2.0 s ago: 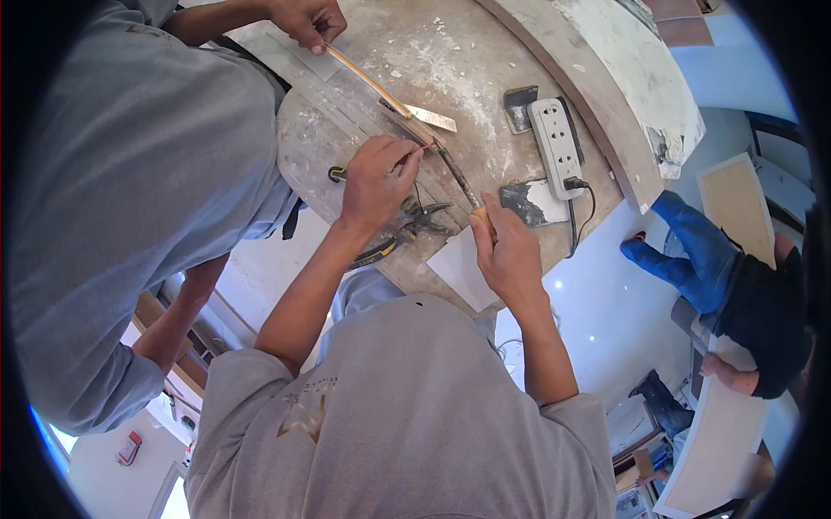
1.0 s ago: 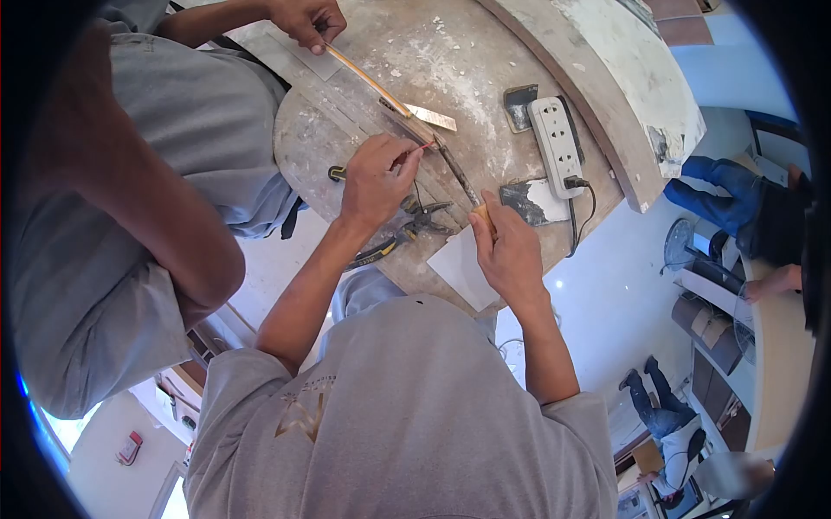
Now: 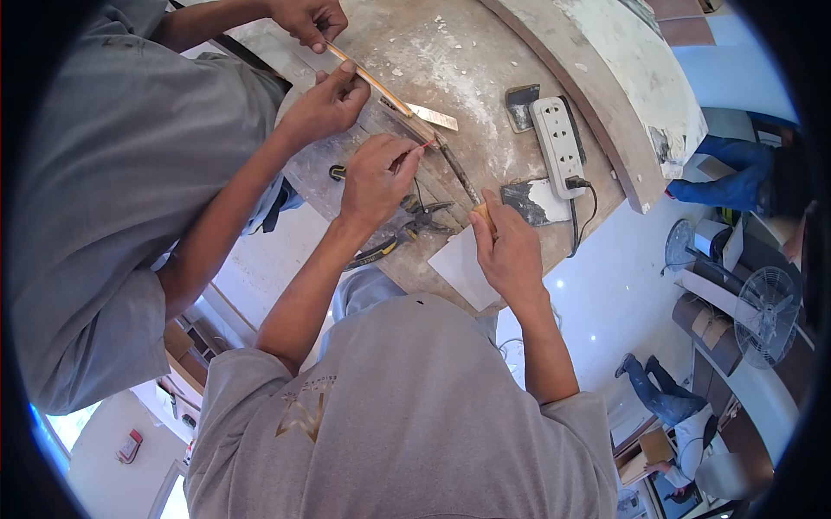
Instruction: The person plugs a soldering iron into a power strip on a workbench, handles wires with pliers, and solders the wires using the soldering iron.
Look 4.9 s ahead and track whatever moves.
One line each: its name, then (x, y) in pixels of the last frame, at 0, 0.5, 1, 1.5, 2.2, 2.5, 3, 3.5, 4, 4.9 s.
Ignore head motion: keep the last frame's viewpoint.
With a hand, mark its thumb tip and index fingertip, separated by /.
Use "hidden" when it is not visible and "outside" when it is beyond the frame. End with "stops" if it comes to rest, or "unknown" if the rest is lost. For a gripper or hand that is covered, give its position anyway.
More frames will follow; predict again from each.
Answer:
soldering iron with wooden handle: (474, 200) (479, 198) (474, 197) (471, 199) (475, 196) (485, 194) (494, 194) (485, 185) (498, 183) (485, 179)
short thin red wire: (427, 144) (426, 143) (424, 144) (423, 143) (424, 143) (409, 144) (389, 153) (436, 183) (445, 190) (435, 177)
left hand: (418, 152)/(415, 148) (416, 153)/(413, 151) (416, 151)/(413, 148) (416, 151)/(411, 153) (415, 152)/(412, 152) (397, 154)/(394, 154) (381, 159)/(380, 152) (426, 188)/(429, 183) (437, 193)/(441, 191) (428, 187)/(428, 178)
right hand: (473, 219)/(486, 193) (476, 217)/(489, 191) (473, 218)/(485, 191) (471, 218)/(485, 190) (473, 216)/(486, 189) (480, 213)/(494, 190) (475, 214)/(484, 203) (447, 198)/(464, 191) (450, 193)/(471, 189) (457, 192)/(465, 184)

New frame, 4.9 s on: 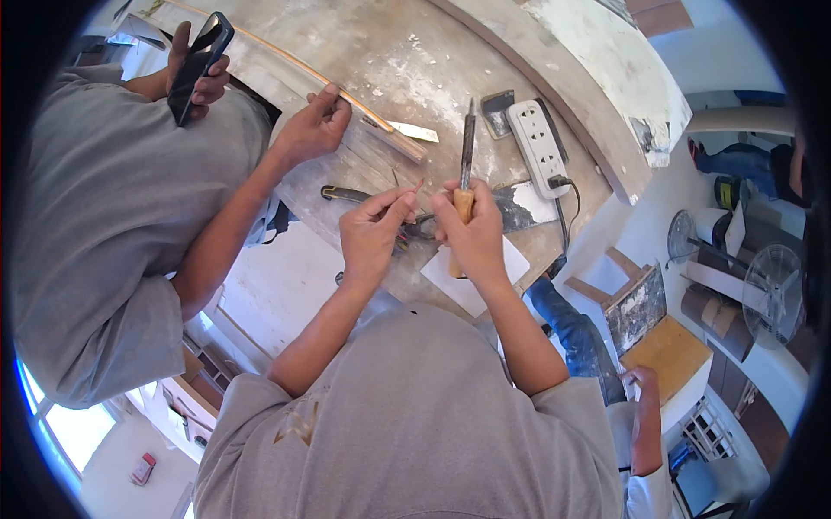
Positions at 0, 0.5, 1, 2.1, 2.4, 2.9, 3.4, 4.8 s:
soldering iron with wooden handle: (465, 186) (456, 200) (451, 203) (452, 199) stops
short thin red wire: (417, 188) (396, 159) (397, 151) stops
left hand: (410, 198)/(411, 190) (390, 169)/(390, 159) (388, 167)/(392, 153) (384, 167)/(391, 147) (384, 169)/(392, 150) (384, 173)/(392, 150) (384, 173)/(392, 150) (393, 154)/(393, 162)
right hand: (438, 200)/(446, 193) (455, 213)/(460, 196) (450, 215)/(459, 196) (451, 210)/(461, 191) (451, 211)/(462, 191) (452, 212)/(462, 193) (453, 213)/(463, 192) (453, 212)/(464, 184)

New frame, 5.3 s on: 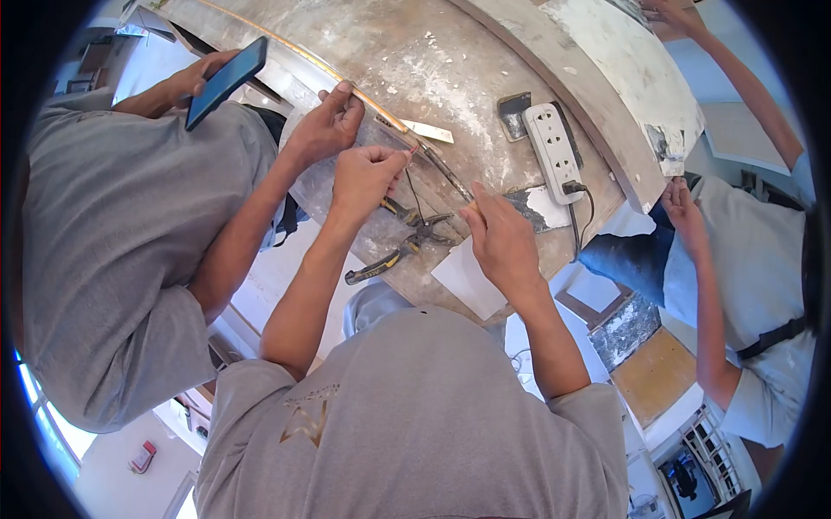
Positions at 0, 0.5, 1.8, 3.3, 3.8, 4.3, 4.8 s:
soldering iron with wooden handle: (467, 197) hidden (481, 199) (476, 200) (489, 204) (485, 211) (485, 210)
short thin red wire: (412, 152) (413, 150) (407, 160) (425, 158) stops

